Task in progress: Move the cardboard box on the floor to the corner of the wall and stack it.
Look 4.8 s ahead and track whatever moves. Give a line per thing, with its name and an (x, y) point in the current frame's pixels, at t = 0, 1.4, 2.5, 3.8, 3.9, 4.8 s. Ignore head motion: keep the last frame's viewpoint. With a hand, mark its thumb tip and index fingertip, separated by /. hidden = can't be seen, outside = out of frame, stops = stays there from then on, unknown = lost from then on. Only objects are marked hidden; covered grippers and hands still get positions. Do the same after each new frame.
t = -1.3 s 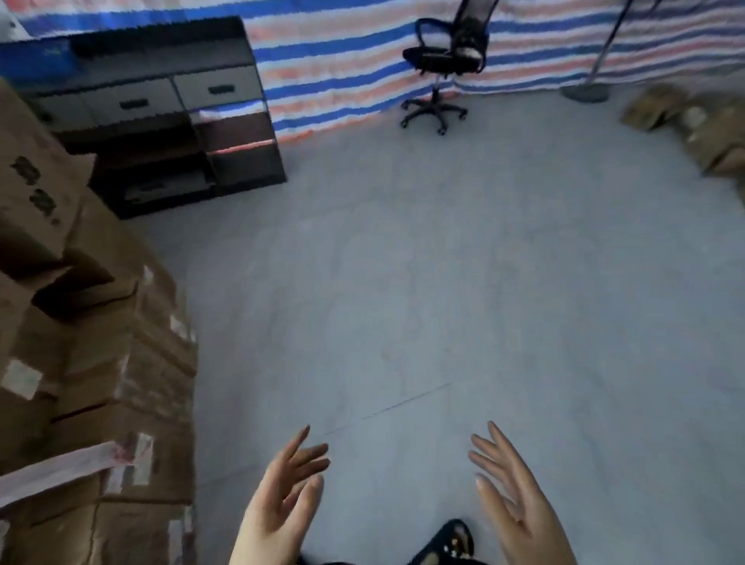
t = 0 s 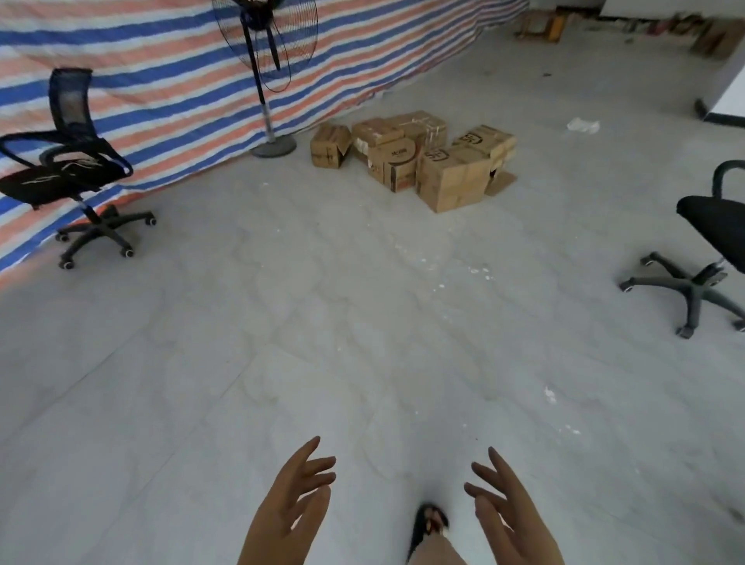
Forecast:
flat cardboard box with red and black swoosh: (396, 162) (396, 162) (396, 162) (400, 160) (399, 165) (377, 109)
left hand: (319, 493)/(334, 454) (343, 132)/(346, 114) (357, 57)/(357, 52) (390, 157)/(383, 164) (390, 163)/(388, 171) (359, 87)/(356, 91)
right hand: (474, 508)/(476, 457) (393, 131)/(393, 116) (385, 66)/(387, 59) (426, 147)/(429, 147) (427, 153)/(433, 151) (404, 92)/(403, 97)

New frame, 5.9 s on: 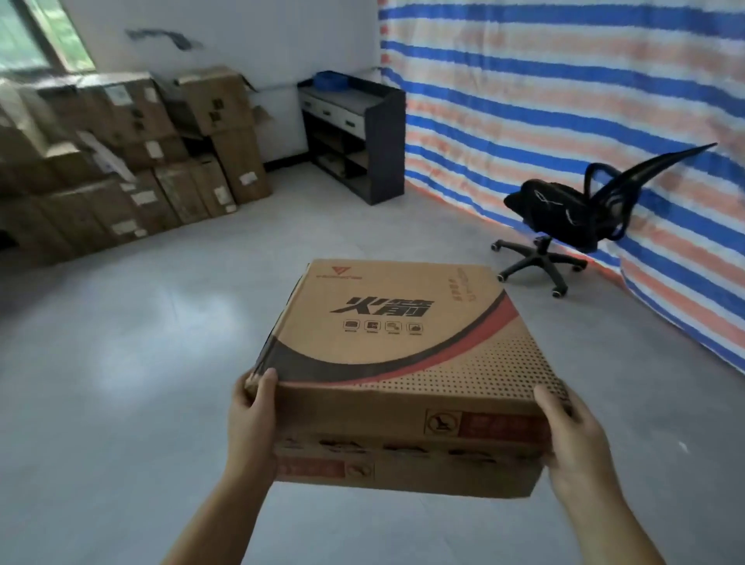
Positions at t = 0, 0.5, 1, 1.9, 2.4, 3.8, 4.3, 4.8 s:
flat cardboard box with red and black swoosh: (405, 370) (218, 270) (176, 186) (39, 134) outside outside stops
left hand: (270, 367)/(270, 368) (97, 298)/(100, 306) (88, 218)/(90, 228) outside outside outside outside outside
right hand: (540, 384)/(538, 371) (322, 249)/(323, 247) (250, 170)/(253, 170) (107, 128)/(113, 127) (46, 91)/(53, 91) outside outside outside

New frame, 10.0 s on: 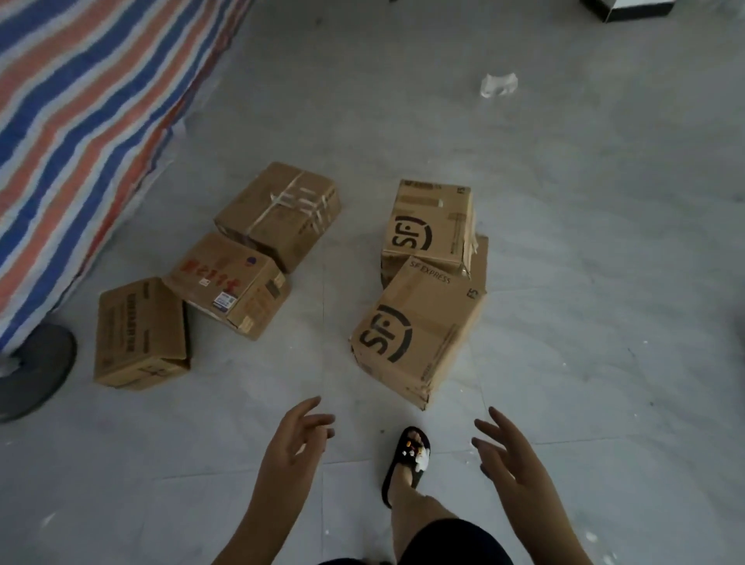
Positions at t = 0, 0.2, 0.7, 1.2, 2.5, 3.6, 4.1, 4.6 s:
SF Express cardboard box: (418, 330) (418, 330) (418, 330) (414, 326) outside hidden hidden hidden
left hand: (330, 425)/(326, 405) (346, 334)/(348, 322) (360, 323)/(348, 320) (363, 310)/(367, 308) outside unknown
right hand: (480, 451)/(485, 414) (460, 379)/(465, 354) (430, 365)/(447, 369) (441, 349)/(441, 346) (200, 522)/(182, 474) unknown

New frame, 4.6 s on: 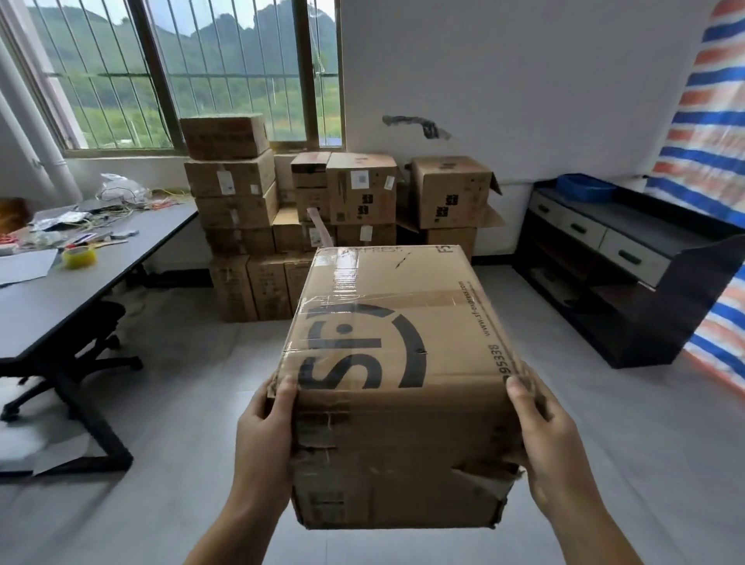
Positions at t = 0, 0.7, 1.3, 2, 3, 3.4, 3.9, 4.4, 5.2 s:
SF Express cardboard box: (398, 382) (432, 219) (435, 154) (453, 138) (443, 139) (442, 142) (442, 142) (442, 142) hidden
left hand: (292, 372)/(306, 367) (384, 196)/(388, 192) (402, 132)/(405, 132) (431, 113)/(435, 113) (426, 112)/(425, 111) (429, 125)/(422, 119) (439, 182)/(435, 176) (442, 187)/(443, 185) (453, 215)/(466, 210)
right hand: (512, 373)/(512, 357) (489, 192)/(490, 192) (475, 135)/(478, 135) (484, 112)/(484, 113) (471, 110)/(474, 111) (466, 126)/(472, 121) (465, 177)/(466, 178) (464, 205)/(468, 189) (449, 239)/(465, 231)

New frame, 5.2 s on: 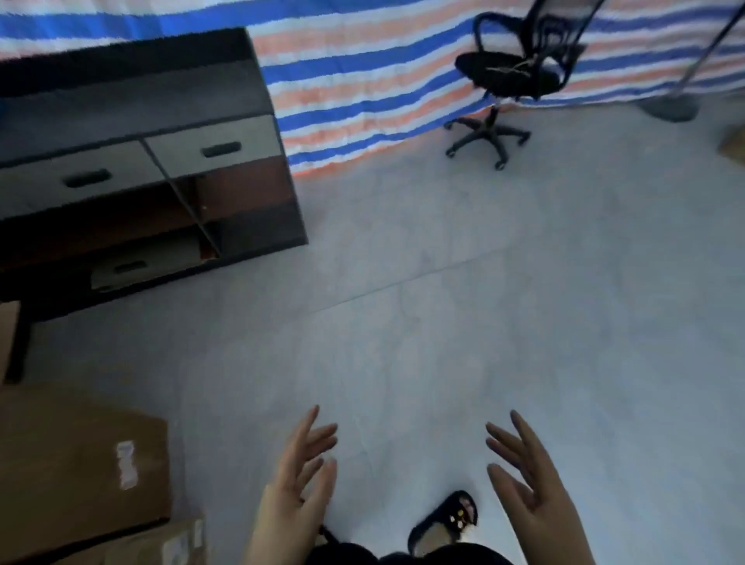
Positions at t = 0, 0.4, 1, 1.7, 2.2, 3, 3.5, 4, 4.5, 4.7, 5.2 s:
left hand: (342, 466)/(333, 409) (622, 430)/(643, 385) outside outside outside outside outside outside outside outside outside
right hand: (486, 468)/(498, 410) (738, 521)/outside outside outside outside outside outside outside outside outside outside

